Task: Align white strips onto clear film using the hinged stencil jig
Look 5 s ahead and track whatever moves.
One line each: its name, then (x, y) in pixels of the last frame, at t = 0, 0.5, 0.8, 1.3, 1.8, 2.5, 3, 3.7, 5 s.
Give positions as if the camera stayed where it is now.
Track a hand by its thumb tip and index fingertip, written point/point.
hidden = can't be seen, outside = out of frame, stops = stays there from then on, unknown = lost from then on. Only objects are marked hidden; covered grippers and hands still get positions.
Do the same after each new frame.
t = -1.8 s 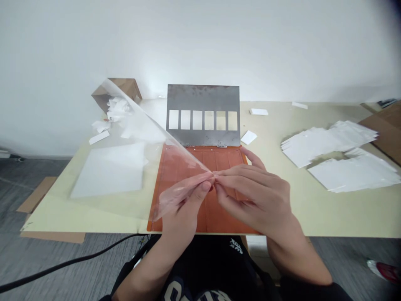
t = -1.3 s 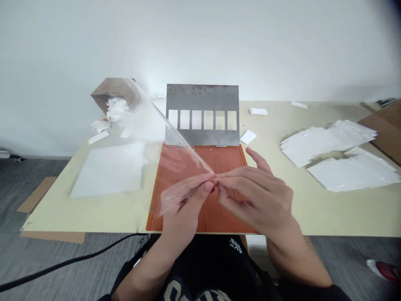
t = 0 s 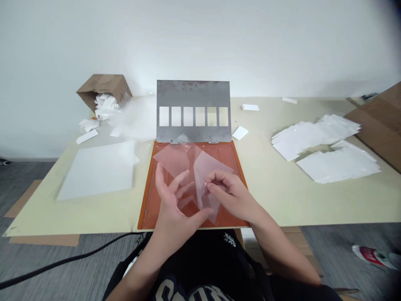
clear film backing sheet: (185, 171) (187, 171) (190, 164) (192, 169) (197, 165) (189, 163) (186, 160) (162, 134) (180, 163)
translucent white strip: (206, 177) (207, 181) (215, 164) (222, 171) (232, 181) (237, 183) (232, 178) (231, 172) (232, 169)
left hand: (209, 207)/(162, 165) (198, 201)/(187, 169) (198, 193)/(183, 161) (201, 182)/(183, 154) (197, 172)/(179, 147) (188, 171)/(164, 144) (190, 175)/(163, 143) (189, 185)/(156, 148) (201, 198)/(181, 162)
right hand: (209, 186)/(209, 190) (213, 184)/(213, 188) (226, 182)/(224, 185) (244, 194)/(240, 196) (256, 207)/(252, 209) (251, 209)/(244, 201) (241, 203)/(237, 193) (238, 201)/(237, 192) (213, 191)/(209, 195)

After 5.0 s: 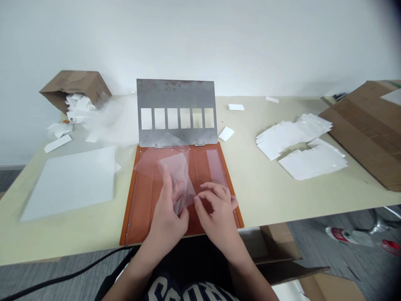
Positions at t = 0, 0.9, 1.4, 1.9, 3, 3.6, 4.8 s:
clear film backing sheet: (164, 171) (165, 169) (167, 170) (162, 165) (136, 160) (162, 164) (166, 149)
translucent white strip: (183, 178) (200, 181) (207, 181) (207, 182) (203, 176) stops
translucent white strip: hidden (186, 171) (189, 172) (185, 167) (175, 172) (189, 164) (190, 161)
left hand: (187, 206)/(165, 170) (190, 200)/(153, 165) (188, 197)/(152, 162) (182, 196)/(137, 162) (168, 191)/(118, 167) (182, 197)/(140, 174) (185, 200)/(158, 175)
right hand: (199, 198)/(196, 202) (213, 205)/(210, 209) (218, 207)/(215, 211) (219, 206)/(214, 199) (205, 200)/(203, 193) (191, 203)/(188, 201) (196, 205)/(188, 205)

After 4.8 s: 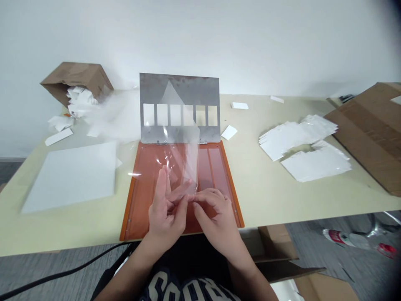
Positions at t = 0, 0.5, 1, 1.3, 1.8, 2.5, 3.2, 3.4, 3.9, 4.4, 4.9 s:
clear film backing sheet: (168, 146) (166, 147) (167, 152) (158, 164) (126, 128) (116, 111) hidden hidden hidden hidden hidden
translucent white strip: (192, 159) (192, 159) (194, 172) (193, 180) (185, 191) (195, 187) (191, 182) stops
clear film backing sheet: hidden hidden hidden hidden hidden (63, 179) (63, 179) (63, 179) (63, 179) (63, 187) (65, 188)
left hand: (186, 198)/(160, 173) (183, 197)/(155, 172) (176, 196)/(154, 168) (159, 180)/(137, 154) (131, 135)/(108, 102) unknown
right hand: (198, 204)/(189, 203) (193, 204)/(188, 204) (198, 201)/(195, 206) (202, 205)/(200, 208) (204, 212)/(203, 215) (199, 210)/(196, 202) (196, 207)/(193, 197) (195, 206)/(192, 194) (193, 211)/(195, 197) (192, 216)/(196, 216) (198, 216)/(198, 214)

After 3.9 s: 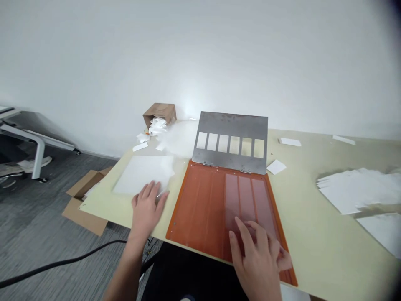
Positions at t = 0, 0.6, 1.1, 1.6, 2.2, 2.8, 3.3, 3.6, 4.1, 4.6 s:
clear film backing sheet: (143, 174) (141, 178) (141, 180) (138, 196) (131, 230) (111, 298) (112, 280) (134, 249) (149, 223) (177, 192)
right hand: (236, 233)/(238, 221) (234, 238)/(238, 240) (240, 242)/(239, 240) (240, 246)/(239, 244) (158, 291)/(164, 276) outside outside outside/(156, 295) (157, 258)/(160, 251) (190, 206)/(194, 203)

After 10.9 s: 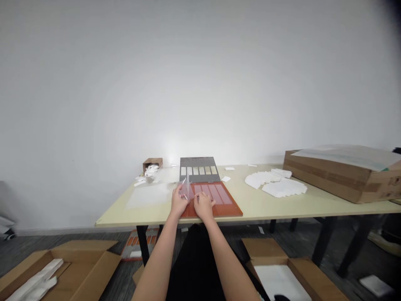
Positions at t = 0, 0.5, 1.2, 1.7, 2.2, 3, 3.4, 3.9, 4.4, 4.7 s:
left hand: (184, 188)/(183, 185) (186, 188)/(184, 185) (189, 193)/(182, 184) (186, 189)/(183, 185) (186, 192)/(178, 185) (192, 200)/(178, 183) (191, 199)/(177, 183) (189, 200)/(177, 183) stops

